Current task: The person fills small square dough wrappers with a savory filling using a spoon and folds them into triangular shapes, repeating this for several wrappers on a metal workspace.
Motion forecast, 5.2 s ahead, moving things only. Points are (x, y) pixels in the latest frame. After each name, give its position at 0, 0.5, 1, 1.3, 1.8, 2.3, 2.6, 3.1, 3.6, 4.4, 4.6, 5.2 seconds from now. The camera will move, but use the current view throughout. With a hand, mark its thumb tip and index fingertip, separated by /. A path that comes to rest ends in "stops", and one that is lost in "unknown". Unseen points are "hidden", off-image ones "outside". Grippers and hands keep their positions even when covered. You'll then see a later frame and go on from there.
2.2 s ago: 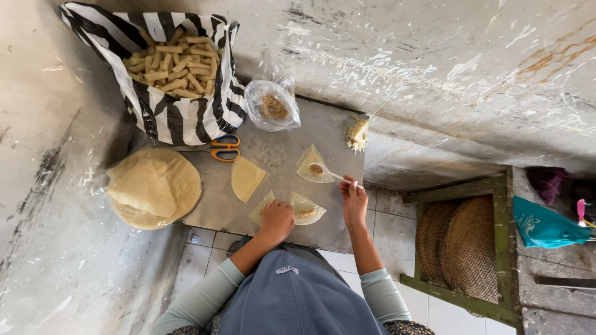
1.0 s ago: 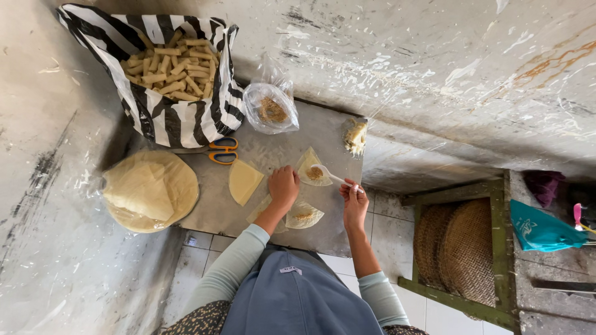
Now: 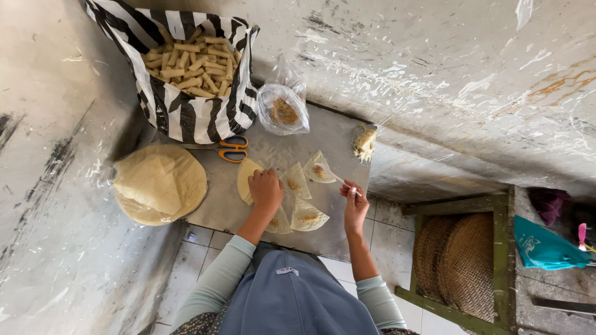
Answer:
white plastic spoon: (334, 177) (330, 164) (275, 118) (276, 126) stops
filled wedge-shaped dough wrapper: (280, 222) (280, 222) (280, 222) (280, 222) (276, 218) (272, 218) (270, 218) (269, 219) (274, 215) (270, 212) stops
left hand: (277, 180)/(272, 178) (260, 199)/(254, 191) (236, 221)/(230, 216) (250, 220)/(241, 213) (258, 223)/(250, 215) (254, 221)/(250, 216) (255, 220)/(253, 213) (250, 229)/(256, 219) (262, 219)/(259, 217) (258, 213)/(253, 203) stops
right hand: (353, 187)/(346, 182) (355, 174)/(343, 169) (282, 137)/(287, 119) (292, 199)/(297, 194) (283, 231)/(292, 227) (277, 230)/(284, 224) (269, 232)/(277, 223) (262, 235)/(264, 220) (268, 223)/(272, 217) (269, 218)/(273, 216) (270, 217)/(269, 213) (266, 216)/(268, 212)

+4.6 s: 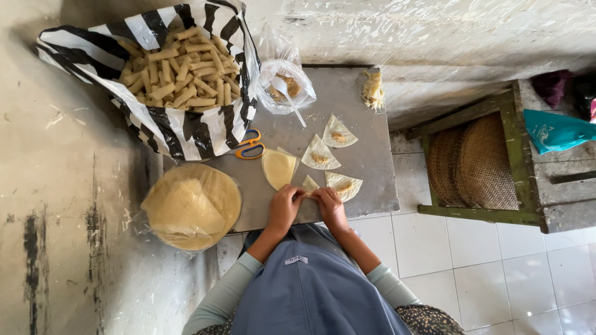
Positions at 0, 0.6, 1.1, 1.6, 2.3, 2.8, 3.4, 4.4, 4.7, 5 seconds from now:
left hand: (304, 195)/(301, 192) (303, 197)/(301, 193) (303, 194)/(297, 186) (306, 187)/(300, 171) (275, 137)/(260, 134) (340, 207)/(330, 204) (346, 210)/(338, 201) (338, 198)/(334, 198) (338, 194)/(334, 193) (339, 191)/(333, 190)
right hand: (317, 197)/(316, 194) (314, 198)/(315, 193) (320, 205)/(312, 192) (343, 181)/(329, 155) (372, 185)/(372, 180) (365, 188)/(365, 185) (357, 195)/(358, 186) (343, 197)/(345, 192) (349, 193)/(347, 191) (344, 189)/(345, 186)

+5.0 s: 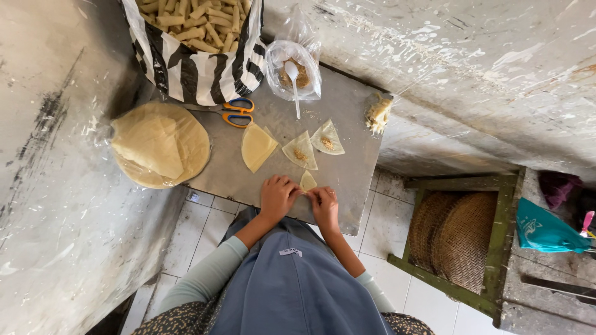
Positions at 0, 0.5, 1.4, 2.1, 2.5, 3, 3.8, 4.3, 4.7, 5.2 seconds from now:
filled wedge-shaped dough wrapper: (300, 152) (300, 152) (300, 152) (300, 152) (303, 155) (305, 166) stops
left hand: (303, 193)/(297, 190) (299, 190)/(296, 189) (301, 180)/(300, 171) outside (290, 153)/(287, 145) (297, 175)/(295, 165) (296, 178)/(299, 172) (297, 171)/(295, 164) stops
right hand: (309, 194)/(311, 192) (311, 192)/(310, 188) (318, 178)/(314, 150) (312, 167)/(318, 164) (313, 168)/(319, 166) (314, 177)/(320, 167) (306, 178)/(308, 169) (305, 171)/(304, 164) (304, 177)/(306, 170) (307, 175)/(310, 169)

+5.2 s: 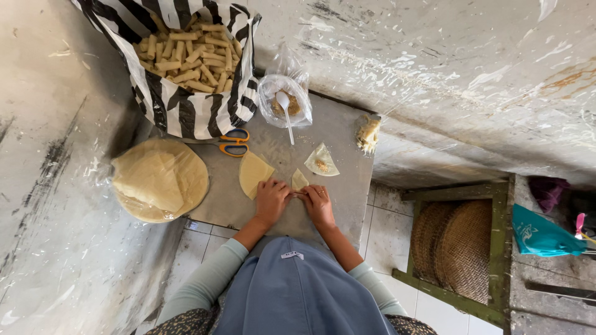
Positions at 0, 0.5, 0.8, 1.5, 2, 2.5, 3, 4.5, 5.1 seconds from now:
filled wedge-shaped dough wrapper: (299, 184) (292, 192) (291, 192) (289, 167) hidden hidden hidden hidden hidden
filled wedge-shaped dough wrapper: (321, 162) (321, 162) (321, 162) (321, 162) (322, 159) (325, 161) (323, 157) (324, 151) (311, 190)
left hand: (294, 193)/(291, 190) (290, 197)/(282, 191) (279, 190)/(274, 178) (284, 170)/(282, 163) (247, 92)/(229, 73) (314, 169)/(311, 161) (311, 170)/(315, 162) (315, 158)/(315, 157) (305, 196)/(303, 194)
right hand: (302, 195)/(305, 190) (301, 195)/(300, 192) (306, 209)/(298, 190) (329, 177)/(333, 160) (333, 173)/(339, 165) (332, 169)/(338, 168) (321, 173)/(324, 164) (325, 161)/(327, 159) (315, 197)/(317, 195)

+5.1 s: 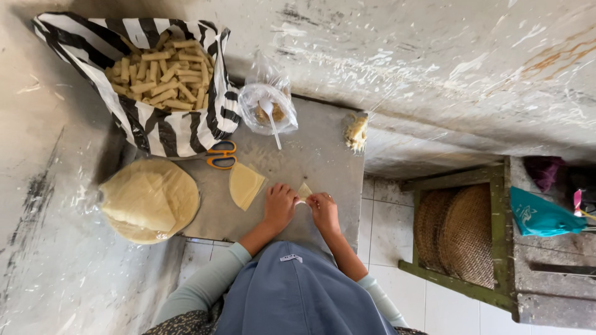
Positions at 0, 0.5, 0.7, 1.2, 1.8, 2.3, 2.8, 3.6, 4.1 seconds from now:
filled wedge-shaped dough wrapper: (304, 194) (304, 196) (305, 193) (304, 187) (305, 178) hidden hidden hidden hidden
stack of wedge-shaped wrappers: (245, 184) (245, 184) (245, 184) (245, 184) (245, 184) (245, 184) (246, 181) (241, 181) (270, 182)
thin plain dough wrapper: hidden hidden hidden hidden hidden hidden hidden (284, 168) (307, 154)
left hand: (299, 200)/(297, 198) (300, 196)/(296, 186) (300, 187)/(298, 176) (302, 172)/(298, 164) (304, 179)/(299, 173) (173, 89)/(160, 79) (242, 187)/(231, 181) (246, 184)/(240, 173) (263, 182)/(270, 174)
right hand: (309, 199)/(311, 198) (311, 193)/(315, 190) (310, 184)/(315, 180) (312, 172)/(317, 165) (329, 170)/(330, 167) (322, 169)/(327, 164) (280, 185)/(278, 177) (288, 163)/(286, 159) (312, 151)/(317, 142)

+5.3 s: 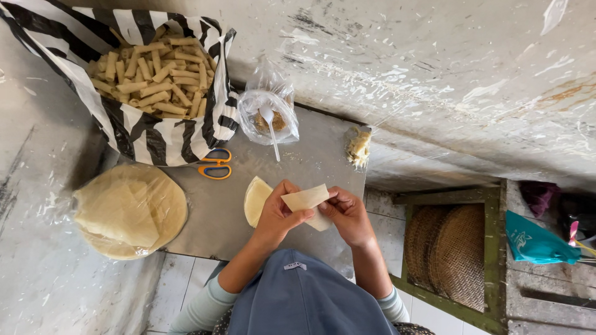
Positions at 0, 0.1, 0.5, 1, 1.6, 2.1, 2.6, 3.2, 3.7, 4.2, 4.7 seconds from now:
stack of wedge-shaped wrappers: (257, 201) (257, 201) (257, 201) (257, 201) (257, 201) (257, 201) (257, 201) (257, 201) (257, 201) (257, 201) (259, 213)
thin plain dough wrapper: (308, 204) (309, 204) (302, 204) (296, 215) (297, 211) (286, 218) (292, 200) (291, 210) (313, 186) (305, 191) (301, 189)
left hand: (311, 211)/(298, 201) (312, 211)/(298, 194) (285, 205)/(301, 195) (278, 220)/(295, 203) (287, 228)/(295, 200) (261, 206)/(280, 186) (287, 211)/(296, 193) (274, 198)/(289, 195) (307, 172)/(308, 162) (279, 196)/(269, 183) (258, 199)/(243, 188)
right hand: (322, 204)/(318, 200) (324, 202)/(319, 198) (307, 228)/(313, 212) (313, 222)/(319, 218) (308, 211)/(310, 210) (320, 199)/(310, 198) (300, 196)/(307, 185) (313, 199)/(303, 191) (321, 194)/(328, 186) (321, 196)/(324, 191) (311, 198)/(309, 189)

